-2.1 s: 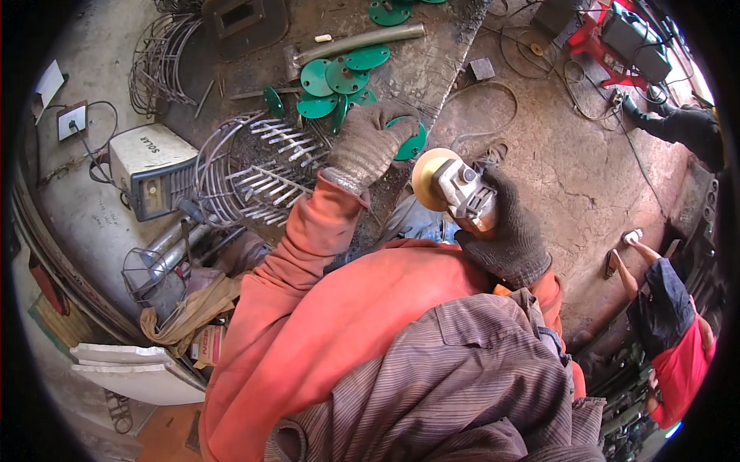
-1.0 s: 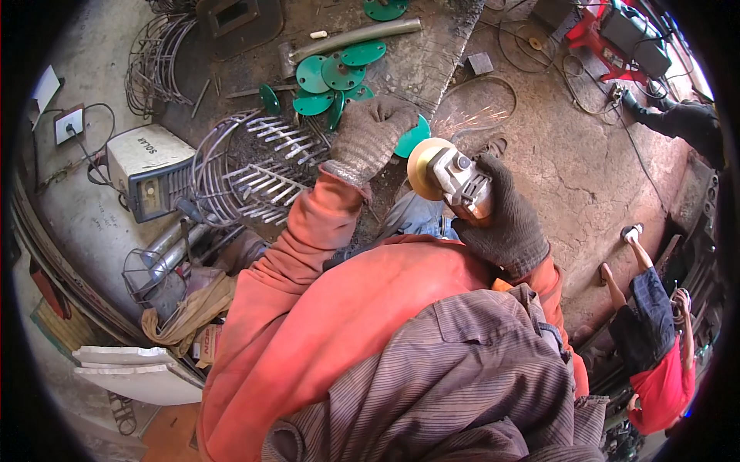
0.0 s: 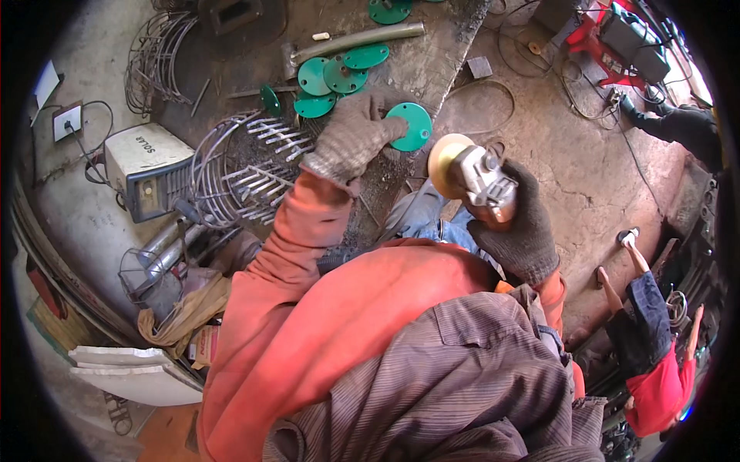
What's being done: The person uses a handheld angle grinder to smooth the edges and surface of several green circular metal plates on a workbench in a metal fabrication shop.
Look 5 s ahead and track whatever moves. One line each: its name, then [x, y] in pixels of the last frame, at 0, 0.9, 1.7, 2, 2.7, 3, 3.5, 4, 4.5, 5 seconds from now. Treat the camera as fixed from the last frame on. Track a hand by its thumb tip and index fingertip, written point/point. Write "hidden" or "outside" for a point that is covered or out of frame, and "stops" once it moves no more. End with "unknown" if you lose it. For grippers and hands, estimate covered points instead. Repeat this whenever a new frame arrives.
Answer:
angle grinder: [480, 179] [473, 188] [454, 191] [453, 190] [458, 185] [457, 183] [452, 191] [456, 184] [446, 193] [452, 186]
green round metal plate: [408, 126] [409, 135] [415, 140] stops
left hand: [404, 122]/[410, 111] [407, 151]/[412, 110] [406, 133]/[412, 117] [407, 131]/[414, 120] [408, 131]/[413, 120] [408, 135]/[415, 123] [408, 134]/[415, 124] [412, 132]/[417, 121] stops
right hand: [473, 224]/[505, 166] [467, 233]/[497, 175] [456, 230]/[480, 172] [452, 232]/[478, 171] [459, 230]/[483, 168] [457, 229]/[480, 168] [455, 232]/[476, 170] [455, 228]/[478, 167] [450, 238]/[471, 174] [454, 233]/[475, 168]

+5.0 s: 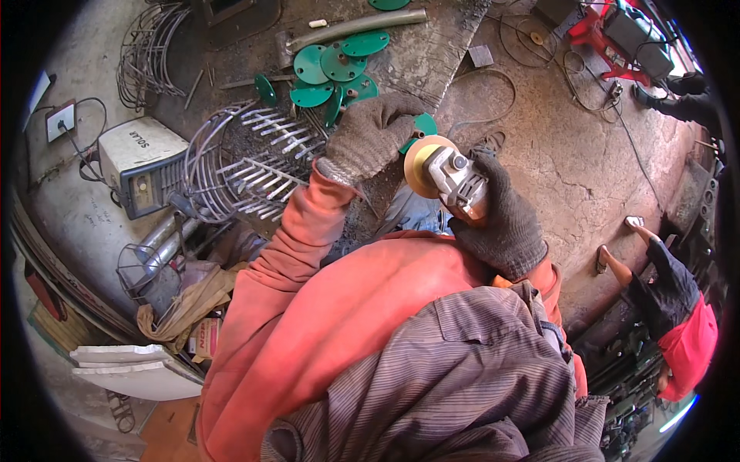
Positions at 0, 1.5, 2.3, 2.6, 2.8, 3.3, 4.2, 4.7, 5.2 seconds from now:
angle grinder: [453, 177] [458, 187] [455, 184] [455, 181] [455, 179] [456, 176] [460, 177] [477, 185] [478, 188]
green round metal plate: [419, 131] [425, 123] [425, 122] [425, 122] [425, 121] [425, 121] [426, 124] outside outside
green round metal plate: [365, 43] [365, 43] [365, 43] [365, 43] [365, 43] [365, 43] [365, 43] [365, 43] [372, 28]
left hand: [417, 123]/[421, 111] [411, 119]/[402, 126] [409, 124]/[398, 132] [412, 124]/[400, 129] [413, 124]/[402, 129] [413, 123]/[402, 128] [411, 124]/[401, 128] [365, 18]/[370, 30] [373, 43]/[360, 44]
right hand: [455, 225]/[478, 159] [457, 232]/[484, 171] [454, 231]/[479, 164] [456, 226]/[479, 161] [455, 224]/[477, 159] [456, 222]/[478, 156] [461, 222]/[482, 161] [475, 227]/[503, 168] [473, 231]/[500, 177]

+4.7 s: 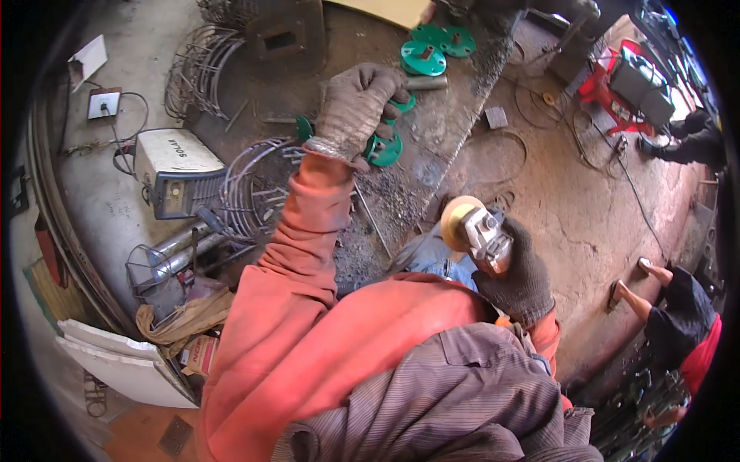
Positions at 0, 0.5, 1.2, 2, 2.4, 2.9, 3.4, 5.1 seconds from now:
angle grinder: [482, 234] [483, 238] [475, 232] [472, 224] [472, 225] [470, 223] [502, 228] [466, 235]
green round metal plate: [401, 102] [406, 89] [435, 186] [434, 186] [434, 186] [434, 186] [445, 165] [434, 177]
left hand: [401, 81]/[404, 91] [405, 102]/[394, 102] [434, 170]/[428, 169] [433, 173]/[427, 172] [434, 173]/[428, 171] [435, 174]/[428, 173] [430, 165]/[435, 150] [432, 165]/[435, 155]
right hand: [478, 272]/[505, 220] [476, 276]/[503, 228] [473, 270]/[499, 219] [473, 264]/[494, 209] [472, 264]/[493, 210] [472, 261]/[493, 209] [492, 266]/[522, 217] [464, 274]/[489, 223]

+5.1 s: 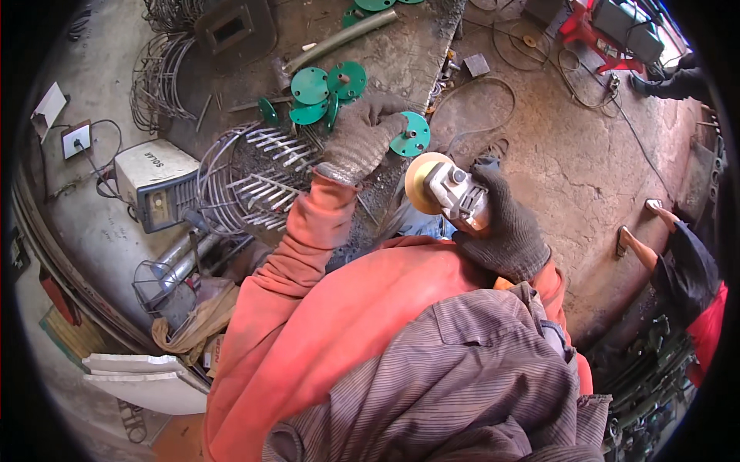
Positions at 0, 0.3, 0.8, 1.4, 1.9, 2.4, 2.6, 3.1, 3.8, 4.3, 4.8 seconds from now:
angle grinder: [453, 191] [447, 190] [450, 183] [450, 181] [455, 179] [496, 179] [481, 182] [456, 185] [457, 180] [476, 184] [468, 187]
green round metal plate: [408, 134] [409, 136] [411, 135] [411, 136] [410, 133] [412, 118] [412, 141] [411, 136] [410, 137] [396, 116] [390, 106]
left hand: [405, 121]/[406, 110] [406, 124]/[407, 112] [406, 125]/[408, 114] [409, 126]/[411, 115] [406, 117]/[410, 106] [393, 130]/[402, 116] [402, 131]/[410, 119] [403, 129]/[400, 125] [406, 129]/[405, 124] [391, 122]/[391, 114] [382, 116]/[380, 103]
right hand: [458, 234]/[477, 175] [454, 235]/[471, 171] [456, 227]/[473, 164] [458, 224]/[472, 161] [461, 221]/[481, 161] [489, 223]/[517, 167] [480, 227]/[506, 169] [461, 229]/[480, 168] [461, 224]/[479, 160] [474, 229]/[501, 168] [464, 216]/[479, 159]

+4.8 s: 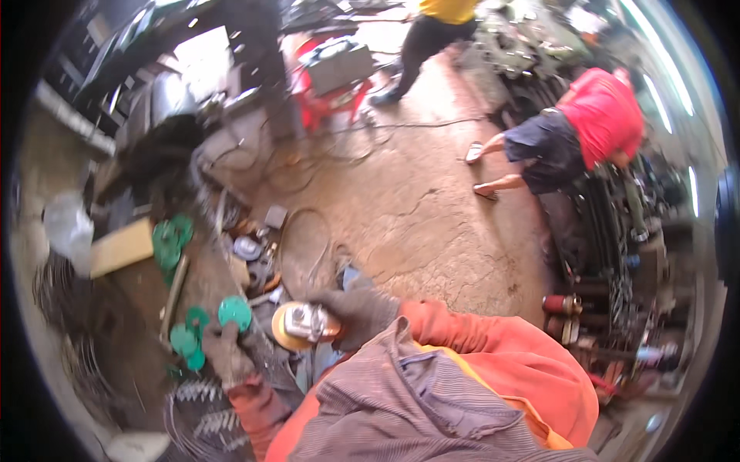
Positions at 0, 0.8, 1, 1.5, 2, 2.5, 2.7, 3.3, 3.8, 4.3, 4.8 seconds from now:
angle grinder: [308, 323] [304, 326] [306, 327] [307, 329] [306, 328] [310, 319] [310, 320] [354, 273] [412, 209] [379, 234] [338, 220]
green round metal plate: [234, 313] [227, 312] [232, 312] [240, 310] [236, 310] [235, 308] [231, 311] [221, 302] [217, 306] [229, 315] [230, 321]
left hand: [234, 324]/[227, 316] [229, 318]/[220, 306] [226, 314]/[218, 306] [237, 317]/[233, 306] [229, 314]/[226, 306] [226, 310]/[225, 305] [223, 314]/[221, 307] [215, 301]/[216, 296] [219, 301]/[219, 295] [224, 320]/[224, 312] [222, 322]/[217, 315]
right hand: [321, 341]/[299, 301] [308, 331]/[297, 314] [315, 345]/[301, 314] [316, 351]/[300, 317] [317, 349]/[302, 311] [322, 342]/[307, 305] [327, 345]/[310, 305] [357, 312]/[353, 251] [403, 245]/[425, 204] [378, 275]/[397, 216] [341, 259]/[353, 205]

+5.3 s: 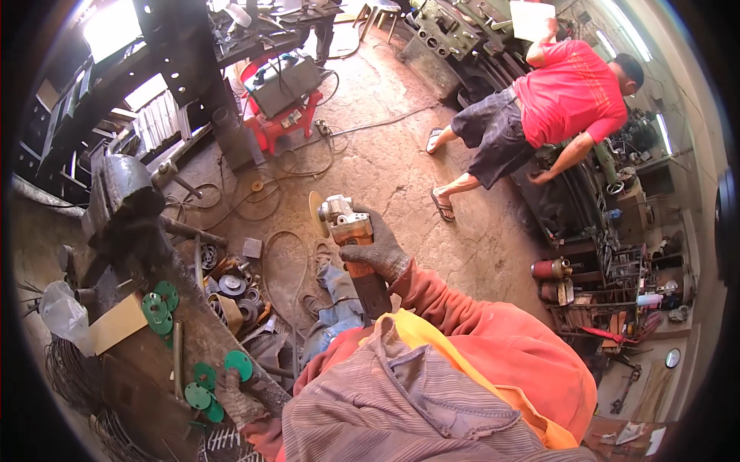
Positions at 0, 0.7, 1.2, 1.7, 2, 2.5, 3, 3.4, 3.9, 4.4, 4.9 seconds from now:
angle grinder: [346, 224] [337, 241] [315, 266] [316, 278] [306, 317] [291, 340] [287, 339] [289, 341] [300, 296] [303, 314] [304, 319]
green round metal plate: [238, 366] [232, 366] [235, 364] [242, 353] [247, 352] [248, 352] [249, 351] [249, 352] [160, 331] [155, 361] [155, 361]
green round metal plate: [203, 375] [203, 375] [203, 375] [203, 375] [203, 375] [203, 375] [203, 375] [203, 375] [206, 370] [209, 365] [230, 345]
left hand: [232, 372]/[228, 366] [224, 371]/[225, 363] [229, 370]/[227, 364] [237, 360]/[242, 363] [241, 356]/[246, 356] [243, 353]/[245, 357] [246, 353]/[247, 365] [245, 353]/[246, 359] [178, 366]/[177, 360] [207, 366]/[201, 366] [226, 347]/[216, 346]
right hand: [342, 256]/[350, 211] [342, 279]/[341, 222] [330, 301]/[323, 243] [337, 311]/[313, 260] [336, 336]/[299, 293] [324, 352]/[281, 316] [323, 352]/[276, 317] [321, 351]/[277, 317] [330, 323]/[298, 278] [334, 333]/[299, 294] [336, 338]/[300, 298]

